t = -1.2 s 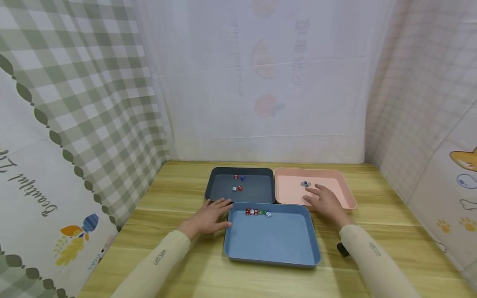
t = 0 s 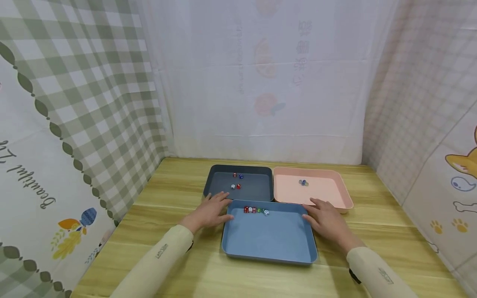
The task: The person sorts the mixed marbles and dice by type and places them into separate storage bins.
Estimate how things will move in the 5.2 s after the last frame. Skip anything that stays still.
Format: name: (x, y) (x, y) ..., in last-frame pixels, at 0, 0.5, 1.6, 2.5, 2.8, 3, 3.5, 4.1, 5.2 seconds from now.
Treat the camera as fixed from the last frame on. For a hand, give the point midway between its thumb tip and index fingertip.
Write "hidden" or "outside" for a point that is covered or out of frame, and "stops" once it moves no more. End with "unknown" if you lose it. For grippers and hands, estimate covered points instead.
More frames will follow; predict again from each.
red die: (246, 209) (246, 209) (246, 209) (246, 209) (246, 209) (246, 210) (247, 210) (244, 201) (230, 181)
left hand: (237, 211) (241, 210) (245, 211) (250, 212) (251, 214) (251, 214) (252, 215) (248, 204) (233, 183)

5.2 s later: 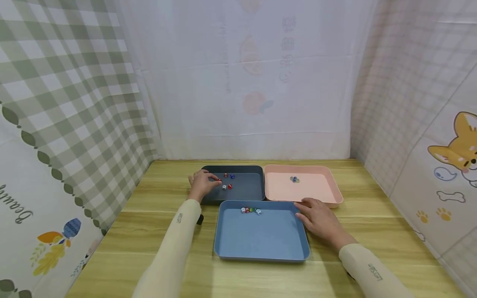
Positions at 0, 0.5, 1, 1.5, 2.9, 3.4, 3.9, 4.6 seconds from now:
left hand: (224, 183) (222, 185) (223, 182) (225, 182) (241, 198) (242, 208) (246, 211) (247, 214)

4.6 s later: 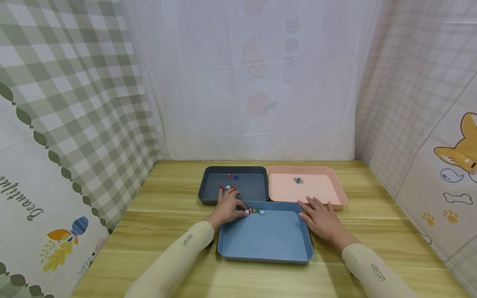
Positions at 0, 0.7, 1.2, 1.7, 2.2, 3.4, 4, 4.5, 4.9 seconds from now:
white die: (247, 212) (247, 209) (243, 200) (239, 188) (237, 179) (240, 185) stops
left hand: (251, 215) (251, 211) (247, 203) (243, 191) (241, 182) (243, 183) (242, 182) (246, 184) (248, 190)

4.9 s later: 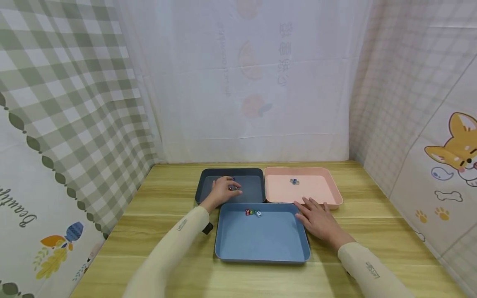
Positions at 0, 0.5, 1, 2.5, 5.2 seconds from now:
red die: (247, 213) (247, 213) (247, 213) (248, 210) (211, 189)
left hand: (245, 192) (249, 205) (251, 212) (252, 213) (219, 183)

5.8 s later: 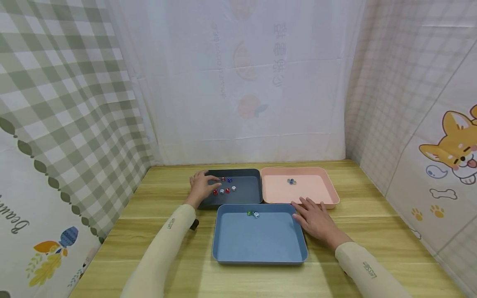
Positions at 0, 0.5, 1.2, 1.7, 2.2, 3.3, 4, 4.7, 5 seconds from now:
white die: (256, 215) (256, 215) (256, 215) (256, 215) (256, 215) (255, 214) (245, 202) (226, 191) (220, 190)
left hand: (223, 184) (232, 185) (251, 202) (258, 214) (259, 218) (259, 217) (250, 206) (231, 195) (223, 192)

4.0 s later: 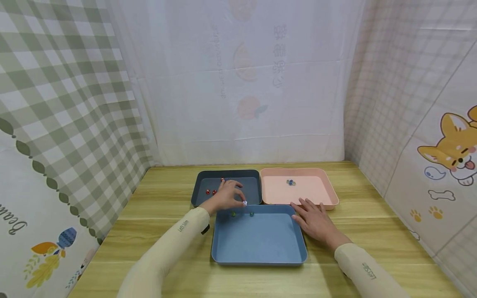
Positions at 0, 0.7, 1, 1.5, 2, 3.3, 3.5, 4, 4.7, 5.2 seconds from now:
white die: (244, 203) (226, 192) (220, 191) (209, 190) stops
left hand: (249, 206) (230, 196) (223, 193) (212, 193) (214, 194) (220, 193) (221, 195) (223, 206) (222, 217) (222, 219)

